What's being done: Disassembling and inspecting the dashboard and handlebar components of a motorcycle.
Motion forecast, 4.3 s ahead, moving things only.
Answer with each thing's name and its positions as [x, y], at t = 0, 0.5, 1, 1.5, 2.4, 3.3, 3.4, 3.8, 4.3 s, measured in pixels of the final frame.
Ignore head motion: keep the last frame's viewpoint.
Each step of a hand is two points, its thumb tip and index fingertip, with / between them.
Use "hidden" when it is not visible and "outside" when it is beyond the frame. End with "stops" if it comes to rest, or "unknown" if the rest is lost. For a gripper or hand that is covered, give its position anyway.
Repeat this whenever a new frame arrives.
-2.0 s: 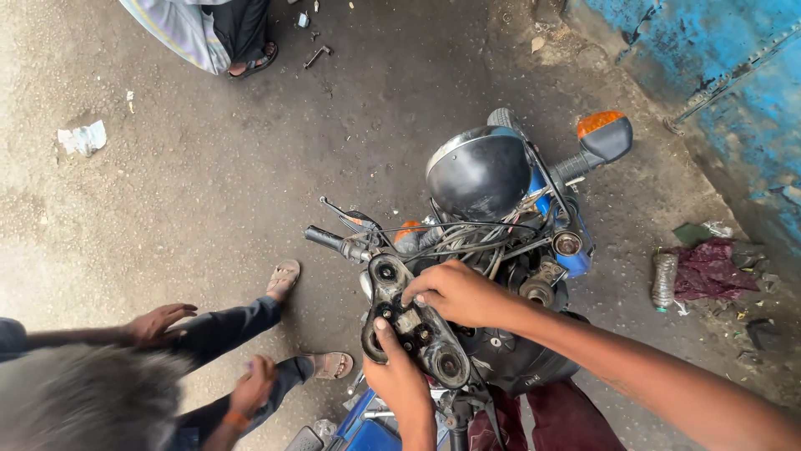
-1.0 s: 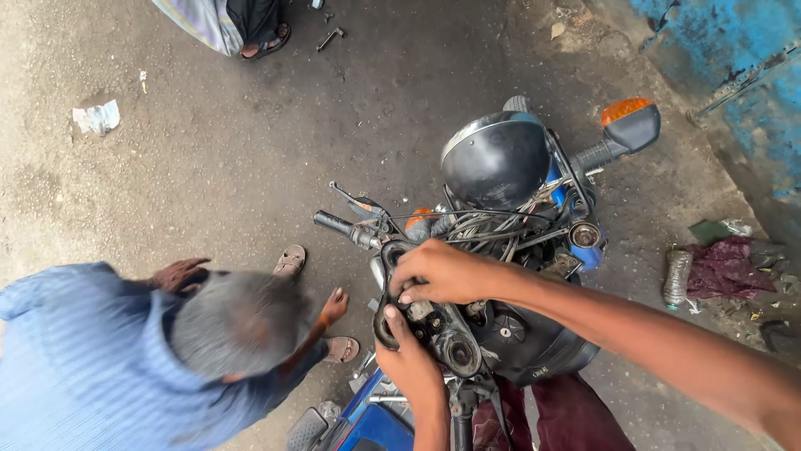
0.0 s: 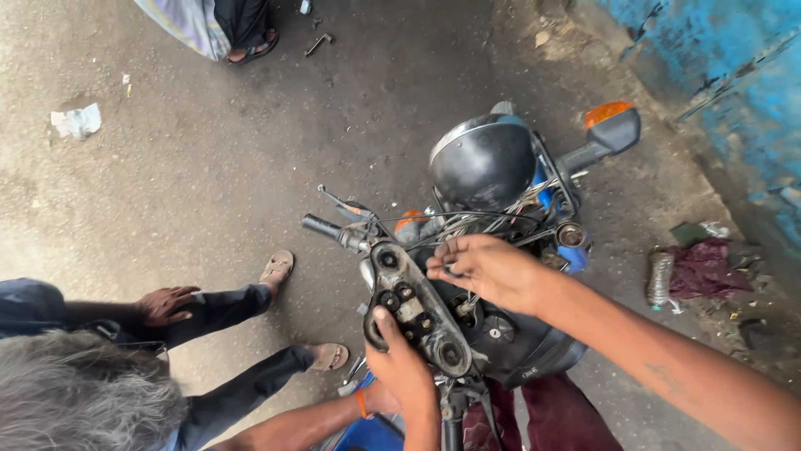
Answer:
left hand: [380, 309]/[399, 305] [387, 301]/[404, 298] [387, 301]/[402, 299] [388, 296]/[400, 295] [388, 301]/[402, 295] [378, 310]/[394, 296] [378, 311]/[395, 298] [403, 308]/[402, 296] [380, 346]/[392, 332]
right hand: [447, 260]/[439, 252] [423, 278]/[417, 276] [425, 287]/[416, 278] [476, 276]/[465, 268] [434, 313]/[428, 297] [427, 325]/[433, 313] [430, 322]/[435, 311] [444, 332]/[439, 321] [426, 341]/[420, 326]

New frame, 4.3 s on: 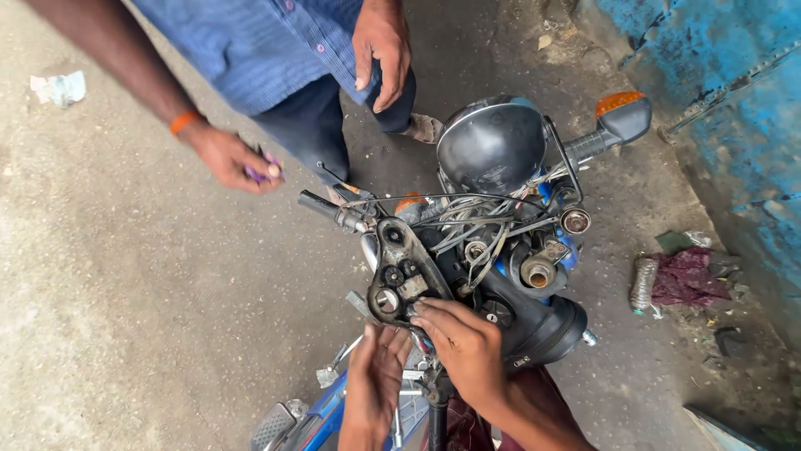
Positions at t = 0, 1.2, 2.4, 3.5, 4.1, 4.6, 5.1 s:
grey metal triple clamp plate on handlebar: [412, 286] [410, 283] [403, 273] [394, 257] [406, 250] [421, 263] [432, 266]
left hand: [381, 329]/[392, 317] [392, 311]/[399, 333] [379, 281]/[387, 300] [369, 264]/[389, 270] [378, 255]/[391, 266] [382, 249]/[394, 263] [389, 249]/[399, 260]
right hand: [430, 320]/[424, 305] [416, 322]/[411, 305] outside/[393, 448] [380, 400]/[386, 386] [391, 377]/[397, 363] [377, 380]/[383, 365] [373, 410]/[377, 410]

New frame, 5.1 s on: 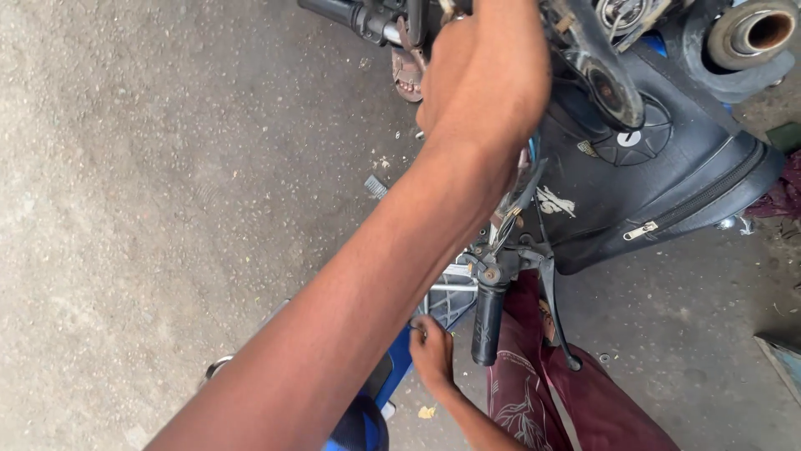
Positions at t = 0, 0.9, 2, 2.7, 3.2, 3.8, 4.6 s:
grey metal triple clamp plate on handlebar: [578, 31] outside outside outside outside [604, 10] outside
left hand: outside/[489, 54] outside/[521, 40] outside/[594, 25] outside/[605, 32] outside/[551, 54] [538, 116]/[555, 126] [548, 91]/[586, 88]

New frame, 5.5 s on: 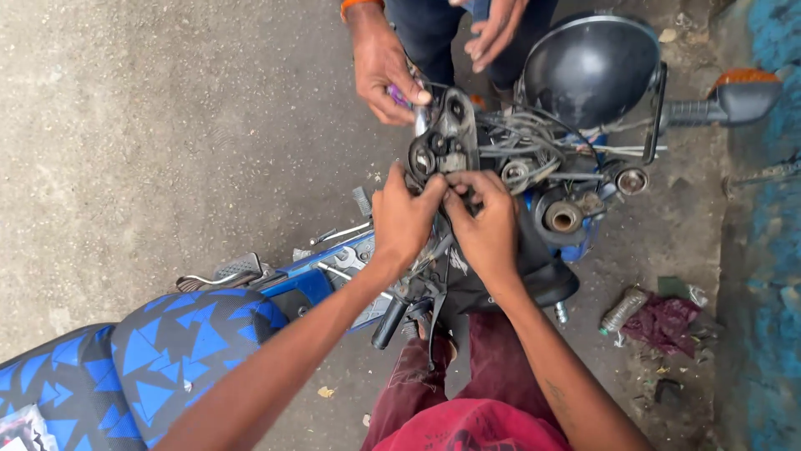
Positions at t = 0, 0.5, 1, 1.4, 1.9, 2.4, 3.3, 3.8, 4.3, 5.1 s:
grey metal triple clamp plate on handlebar: [452, 160] [421, 151] [417, 155] [436, 163] [446, 157] [445, 154] [452, 162] stops
left hand: [440, 175]/[418, 176] [414, 160]/[401, 155] [416, 163]/[405, 156] [429, 176]/[412, 162] [431, 166]/[417, 174] [428, 168]/[417, 180] [420, 170]/[425, 204] [411, 196]/[417, 199] [433, 193]/[421, 184] [412, 193]/[415, 203]
right hand: [450, 195]/[452, 179] [315, 295]/[318, 292] [281, 323]/[288, 310] [314, 307]/[324, 291] [452, 188]/[456, 179] [445, 186]/[449, 173] [440, 185]/[453, 183] [440, 184]/[453, 180] [450, 187]/[450, 183] [454, 190]/[452, 179]

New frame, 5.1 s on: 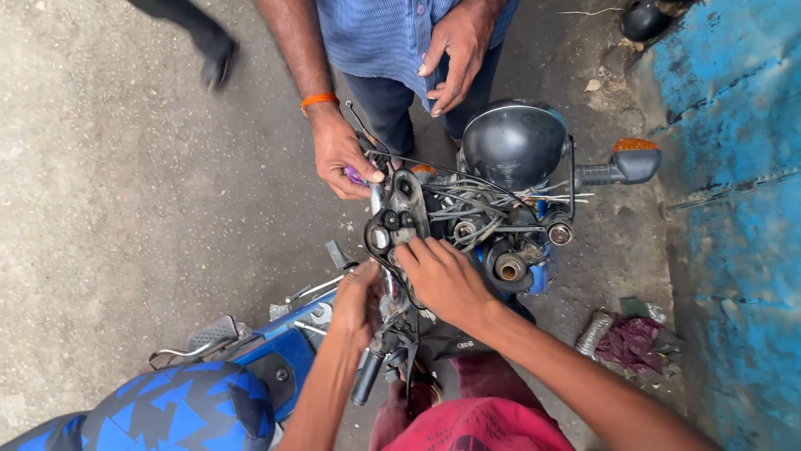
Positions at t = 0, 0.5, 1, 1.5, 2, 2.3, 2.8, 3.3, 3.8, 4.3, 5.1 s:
left hand: [376, 262]/[380, 271] [380, 266]/[391, 269] [379, 257]/[394, 260] [375, 254]/[394, 253] [375, 254]/[390, 254] [375, 252]/[392, 252] [376, 255]/[395, 252] [377, 254]/[397, 257] [377, 257]/[398, 260] [377, 250]/[399, 257] [377, 258]/[386, 255]
right hand: [409, 264]/[406, 254] [405, 264]/[409, 253] [401, 250]/[413, 253] [388, 253]/[399, 258] [412, 263]/[401, 244] [402, 261]/[405, 256] [420, 265]/[403, 246] [414, 274]/[402, 255] [416, 265]/[400, 251] [401, 257]/[411, 259] [415, 268]/[402, 256]

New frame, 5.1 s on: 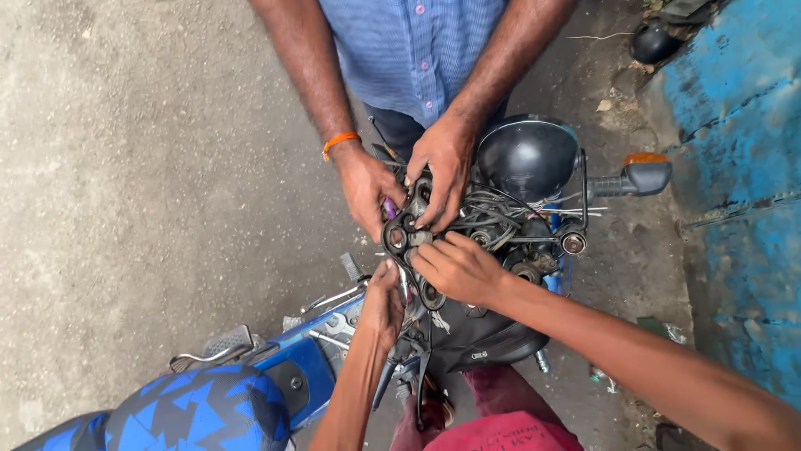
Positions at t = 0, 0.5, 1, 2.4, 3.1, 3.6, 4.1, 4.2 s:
grey metal triple clamp plate on handlebar: [419, 237] [428, 216] [440, 211] [443, 191] [526, 190] stops
left hand: [392, 261]/[401, 258] [399, 254]/[410, 251] [397, 246]/[414, 257] [404, 243]/[415, 247] [340, 350]/[334, 345] [337, 330]/[334, 330] [327, 331]/[325, 331] [329, 333]/[331, 333]
right hand: [431, 267]/[419, 255] [413, 258]/[420, 259] [426, 260]/[419, 251] [414, 237]/[426, 242] [342, 355]/[342, 348] [346, 334]/[347, 330] [346, 338]/[348, 337] [348, 341]/[352, 335]

